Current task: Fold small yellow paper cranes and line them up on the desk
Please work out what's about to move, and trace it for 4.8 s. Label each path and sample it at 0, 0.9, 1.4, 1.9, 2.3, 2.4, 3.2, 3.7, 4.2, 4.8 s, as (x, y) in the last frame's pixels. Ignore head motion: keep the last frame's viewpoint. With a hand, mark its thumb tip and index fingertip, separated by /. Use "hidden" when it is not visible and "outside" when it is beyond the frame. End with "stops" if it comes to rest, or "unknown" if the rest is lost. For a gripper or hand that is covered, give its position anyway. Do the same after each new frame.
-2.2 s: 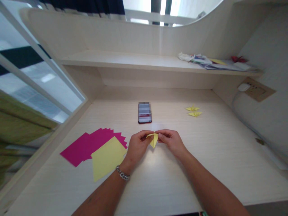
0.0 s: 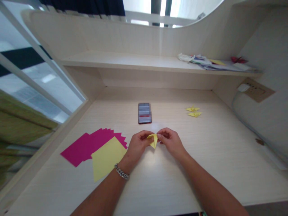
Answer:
partly folded yellow origami paper: (153, 140) (152, 138) (151, 137) (148, 135) (150, 138) (151, 139) (151, 139) (152, 140) stops
left hand: (155, 139)/(155, 135) (149, 139)/(152, 133) (150, 138)/(152, 132) (150, 135)/(148, 130) (154, 139)/(151, 133) (154, 140)/(152, 133) (154, 138)/(154, 133) (154, 137)/(154, 134) (154, 137)/(156, 134) (154, 138)/(156, 136)
right hand: (157, 136)/(158, 136) (158, 139)/(157, 139) (159, 138)/(156, 137) (155, 143)/(151, 140) (157, 135)/(155, 132) (156, 137)/(154, 132) (156, 137)/(154, 134) stops

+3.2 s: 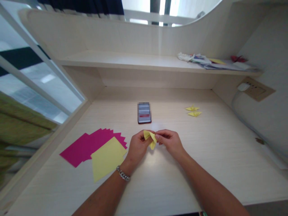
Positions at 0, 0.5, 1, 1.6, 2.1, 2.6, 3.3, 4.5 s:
partly folded yellow origami paper: (151, 139) (152, 140) (153, 140) (153, 141) (154, 141) (154, 142) (155, 145) (155, 146)
left hand: (154, 138)/(154, 133) (154, 137)/(154, 134) (154, 137)/(156, 134) (153, 138)/(156, 136) (155, 136)/(157, 139) (155, 136)/(158, 138) (155, 136)/(156, 138) (155, 137)/(155, 134)
right hand: (156, 137)/(154, 134) (156, 139)/(155, 135) (156, 138)/(155, 136) (155, 139)/(155, 137) (155, 138)/(155, 138) (154, 139)/(156, 139) (155, 141)/(155, 143) (155, 142)/(154, 143)

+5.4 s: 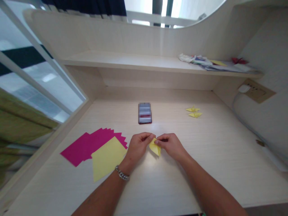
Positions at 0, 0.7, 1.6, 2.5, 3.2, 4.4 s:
partly folded yellow origami paper: (155, 146) (155, 141) (154, 138) (158, 138) (159, 139) (156, 139)
left hand: (154, 136)/(156, 138) (156, 137)/(155, 135) (159, 144)/(156, 134) (156, 137)/(158, 135) stops
right hand: (156, 143)/(154, 143) (157, 137)/(156, 136) (158, 136)/(155, 135) (157, 135)/(157, 138) (157, 135)/(157, 139) (159, 135)/(156, 141)

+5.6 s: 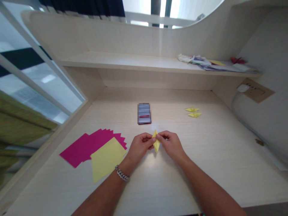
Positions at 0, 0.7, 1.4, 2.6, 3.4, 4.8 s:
partly folded yellow origami paper: (156, 142) (157, 145) (159, 149) (157, 139) (158, 136) (159, 134)
left hand: (158, 140)/(156, 140) (158, 142)/(157, 143) (160, 147)/(160, 148) (156, 138)/(156, 135) (158, 138)/(156, 132) (159, 141)/(159, 137)
right hand: (157, 136)/(155, 137) (156, 138)/(155, 138) (158, 136)/(158, 138) (156, 138)/(156, 138) (159, 134)/(158, 134) (159, 133)/(160, 133)

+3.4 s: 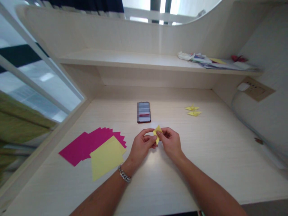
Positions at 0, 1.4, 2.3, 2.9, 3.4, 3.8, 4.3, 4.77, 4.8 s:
partly folded yellow origami paper: (157, 134) (158, 133) (155, 138) (155, 138) (156, 133) (159, 136) (153, 141) (155, 132) (154, 132)
left hand: (157, 137)/(155, 131) (159, 140)/(158, 136) (155, 137)/(153, 131) (153, 137)/(152, 132) (156, 138)/(156, 140) (155, 139)/(155, 141) (150, 134)/(150, 135) (154, 136)/(152, 135) (154, 136)/(152, 135)
right hand: (158, 132)/(157, 133) (158, 132)/(160, 132) (156, 136)/(157, 135) (156, 137)/(157, 135) (157, 134)/(159, 129) (158, 133)/(158, 134) (153, 139)/(154, 140) (157, 132)/(156, 134) (157, 133)/(156, 134)

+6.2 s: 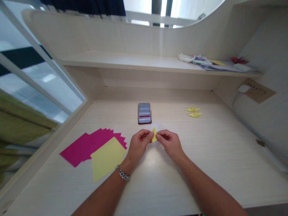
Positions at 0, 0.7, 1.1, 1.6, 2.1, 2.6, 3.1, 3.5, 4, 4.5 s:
partly folded yellow origami paper: (154, 136) (155, 134) (154, 137) (156, 143) (155, 143) (158, 142) (156, 140) (155, 134) (152, 141) (156, 133)
left hand: (154, 134)/(153, 135) (158, 141)/(156, 139) (154, 136)/(154, 136) (156, 138)/(156, 138) (156, 137)/(154, 135) (159, 141)/(157, 138) (155, 138)/(151, 133) (157, 138)/(156, 138) (154, 136)/(153, 138) (155, 136)/(153, 132)
right hand: (157, 136)/(156, 135) (158, 136)/(156, 134) (156, 137)/(155, 136) (157, 136)/(156, 135) (157, 137)/(159, 132) (160, 133)/(163, 130) (156, 136)/(157, 132) (156, 136)/(157, 138) (154, 139)/(155, 140) (158, 135)/(158, 129)

